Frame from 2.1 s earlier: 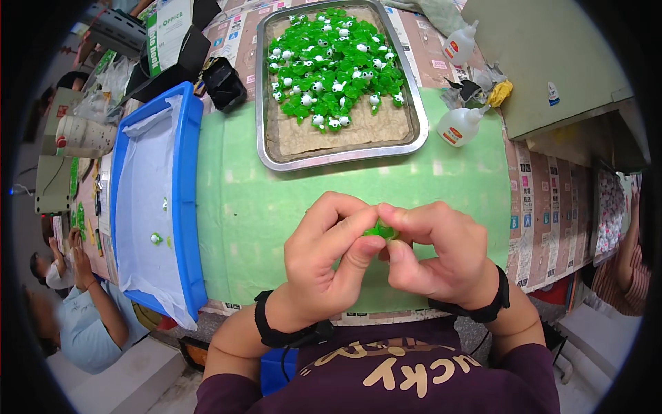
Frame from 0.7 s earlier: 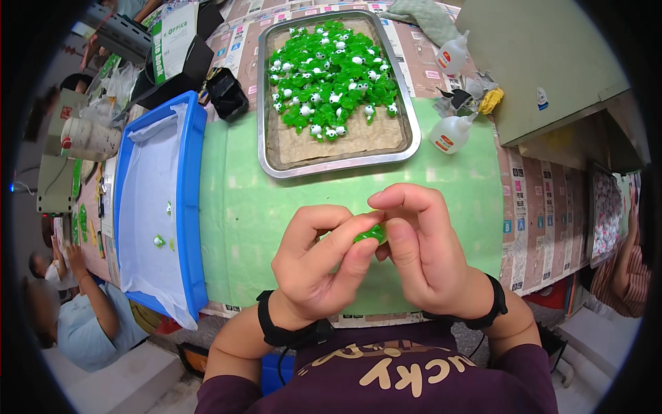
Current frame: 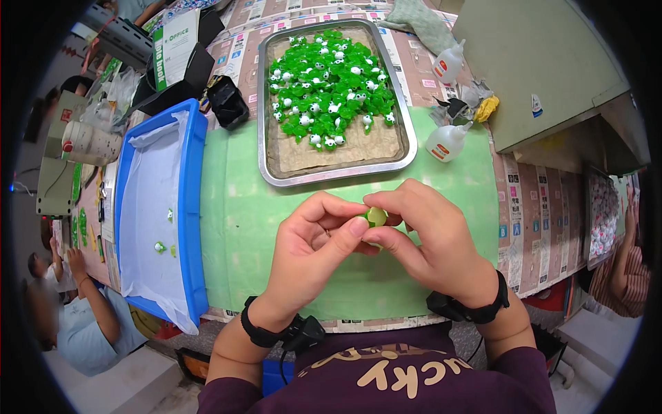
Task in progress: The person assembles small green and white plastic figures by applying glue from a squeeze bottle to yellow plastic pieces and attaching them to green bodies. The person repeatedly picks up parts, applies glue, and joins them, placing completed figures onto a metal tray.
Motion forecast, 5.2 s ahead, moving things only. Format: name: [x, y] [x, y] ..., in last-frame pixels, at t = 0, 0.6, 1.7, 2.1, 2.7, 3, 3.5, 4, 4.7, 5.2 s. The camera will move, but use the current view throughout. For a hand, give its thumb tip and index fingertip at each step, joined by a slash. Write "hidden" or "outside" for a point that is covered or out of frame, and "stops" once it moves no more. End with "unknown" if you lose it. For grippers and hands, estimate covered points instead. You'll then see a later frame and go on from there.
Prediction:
green and white plastic figure: [370, 220] [373, 233] [369, 227] [375, 238] [377, 230] [378, 226] [373, 235] [369, 243] [363, 235] [363, 231]
translucent yellow plastic piece: [378, 216] hidden [370, 218] [376, 229] [392, 216] [400, 209] [415, 198] [405, 211] [402, 211] [395, 215]
left hand: [359, 223]/[362, 211] [363, 245]/[358, 237] [367, 223]/[371, 208] [366, 236]/[372, 223] [367, 235]/[372, 219] [369, 235]/[376, 214] [369, 250]/[373, 210] [364, 265]/[372, 218] [352, 258]/[368, 212] [356, 246]/[367, 197]
right hand: [374, 233]/[377, 204] [386, 239]/[371, 211] [382, 240]/[368, 200] [384, 251]/[378, 217] [385, 236]/[368, 214] [392, 231]/[377, 208] [430, 188]/[401, 183] [421, 198]/[390, 198] [418, 197]/[388, 197] [411, 211]/[397, 208]

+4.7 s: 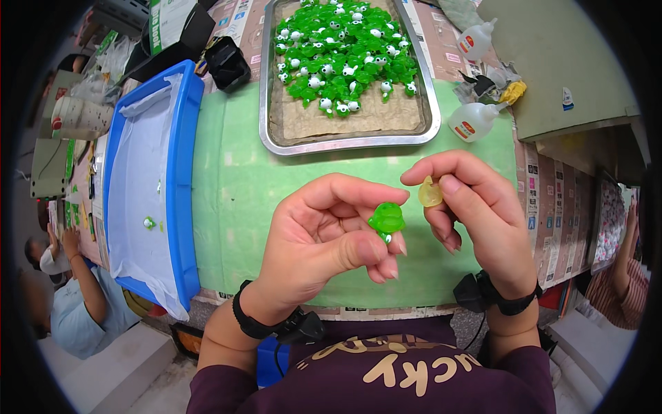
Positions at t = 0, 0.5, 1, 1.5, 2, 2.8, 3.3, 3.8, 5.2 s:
green and white plastic figure: [387, 219] [387, 214] [376, 249] [351, 238] [377, 182] hidden hidden hidden hidden
translucent yellow plastic piece: [429, 193] [414, 196] [415, 196] [417, 195] [418, 191] [414, 191] [391, 190] [388, 209] [386, 191]
glue squeeze bottle with red label: [473, 122] [473, 122] [473, 122] [473, 122] [473, 122] [473, 122] [473, 122] [475, 121] [478, 246]
left hand: [374, 248]/[392, 192] [380, 234]/[391, 172] [365, 257]/[398, 187] [343, 241]/[375, 157] [364, 183]/[371, 140] [409, 207]/[399, 181] [374, 189]/[386, 159] [386, 241]/[392, 168] [390, 215]/[383, 163]
right hand: [449, 179]/[414, 175] [432, 193]/[416, 188] [430, 193]/[420, 179] [440, 198]/[424, 174] [435, 183]/[425, 168] [422, 187]/[416, 172] [511, 146]/[517, 127] [461, 136]/[474, 108] [426, 268]/[479, 220]

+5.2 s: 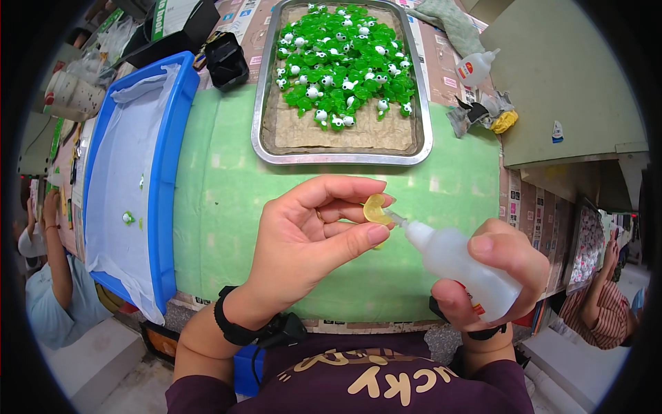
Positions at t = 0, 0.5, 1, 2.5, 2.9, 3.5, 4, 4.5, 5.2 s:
green and white plastic figure: hidden hidden hidden hidden hidden [351, 205] [351, 205] [363, 202] [390, 202]
translucent yellow plastic piece: [378, 210] [380, 211] [381, 214] [375, 207] [377, 211] [326, 155] [324, 157] [334, 159] [370, 206]
glue squeeze bottle with red label: [465, 269] [475, 270] [478, 272] [486, 261] [494, 269] [470, 161] [466, 167] stops
left hand: [380, 234]/[377, 182] [381, 238]/[382, 182] [379, 237]/[390, 187] [377, 229]/[381, 174] [378, 231]/[383, 178] [326, 177]/[327, 125] [326, 176]/[327, 128] [333, 184]/[336, 131] [369, 229]/[375, 177]
right hand: [414, 287]/[470, 246] [420, 288]/[476, 245] [429, 288]/[489, 238] [437, 281]/[498, 229] [445, 294]/[508, 234] [472, 172]/[496, 144] [408, 217]/[399, 203] [373, 212]/[366, 199] [403, 209]/[413, 192]

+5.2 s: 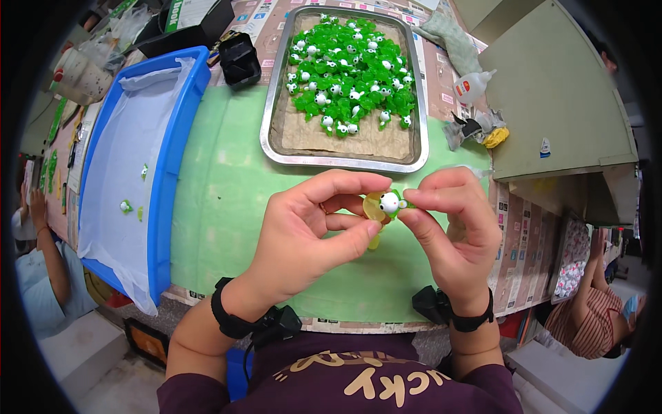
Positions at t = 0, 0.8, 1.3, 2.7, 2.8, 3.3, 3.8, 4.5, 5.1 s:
green and white plastic figure: [392, 203] [380, 210] [376, 211] [366, 246] [366, 252] [368, 264] [351, 293] [386, 278] [387, 289]
translucent yellow plastic piece: [373, 206] [374, 214] [369, 214] [377, 242] [379, 246] [382, 252] [361, 273] [394, 280] [395, 280]
left hand: [371, 228]/[379, 180] [374, 230]/[385, 187] [369, 231]/[382, 186] [355, 255]/[372, 215] [354, 262]/[372, 221] [351, 270]/[363, 232] [357, 289]/[345, 232] [373, 291]/[382, 223] [388, 294]/[375, 233]
right hand: [403, 211]/[414, 194] [396, 221]/[402, 208] [391, 222]/[397, 210] [419, 248]/[454, 218] [419, 249]/[452, 218] [417, 244]/[446, 224] [427, 234]/[451, 222] [382, 308]/[389, 254] [379, 307]/[392, 278]

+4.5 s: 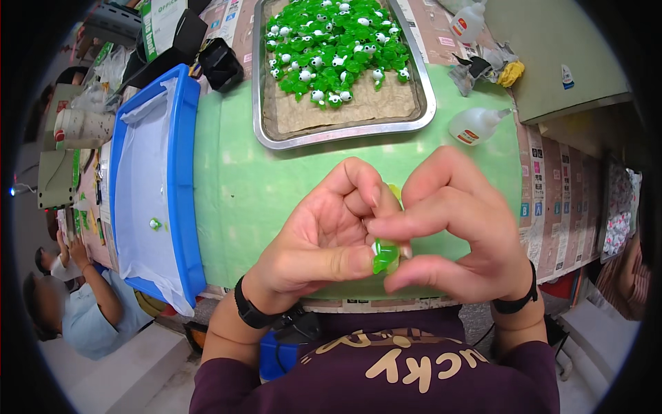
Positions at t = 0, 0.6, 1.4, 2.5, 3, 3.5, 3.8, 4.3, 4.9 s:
green and white plastic figure: [384, 257] [388, 270] [382, 263] [389, 261] [384, 267] [388, 271] [383, 267] [382, 257] [383, 260]
translucent yellow plastic piece: [393, 259] [393, 259] [394, 258] hidden hidden hidden [390, 252] [391, 251] [377, 244]
left hand: [363, 275]/[372, 194] [385, 277]/[368, 207] [367, 276]/[369, 201] [382, 272]/[371, 211] [376, 287]/[355, 214] [375, 294]/[361, 217] [370, 293]/[352, 208] [361, 274]/[368, 201] [366, 280]/[361, 227]
right hand: [387, 291]/[382, 229] [384, 290]/[390, 257] [382, 295]/[379, 239] [380, 290]/[385, 246] [382, 292]/[376, 241] [379, 295]/[380, 247] [379, 302]/[379, 235] [380, 297]/[385, 229] [387, 279]/[409, 212]

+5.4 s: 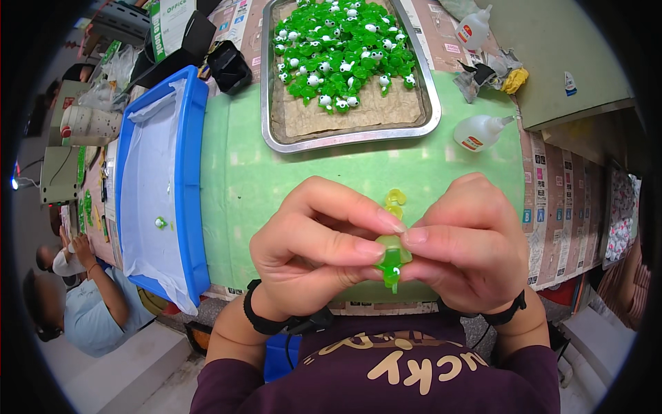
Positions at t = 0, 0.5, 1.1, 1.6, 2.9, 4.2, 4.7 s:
green and white plastic figure: [391, 266] [388, 289] [384, 258] [379, 248] [385, 256] [395, 244] [372, 227]
translucent yellow plastic piece: [392, 245] [386, 264] [385, 239] [385, 232] [389, 238] [377, 242] [369, 211]
left hand: [383, 276]/[373, 257] [377, 278]/[367, 286] [378, 257]/[370, 254] [382, 257]/[362, 238] [388, 259]/[364, 244] [380, 257]/[364, 225] [371, 240]/[375, 197]
right hand: [399, 271]/[414, 241] [414, 266]/[404, 274] [412, 250]/[401, 247] [393, 244]/[402, 236] [403, 248]/[413, 240] [396, 254]/[395, 214] [416, 246]/[436, 216]

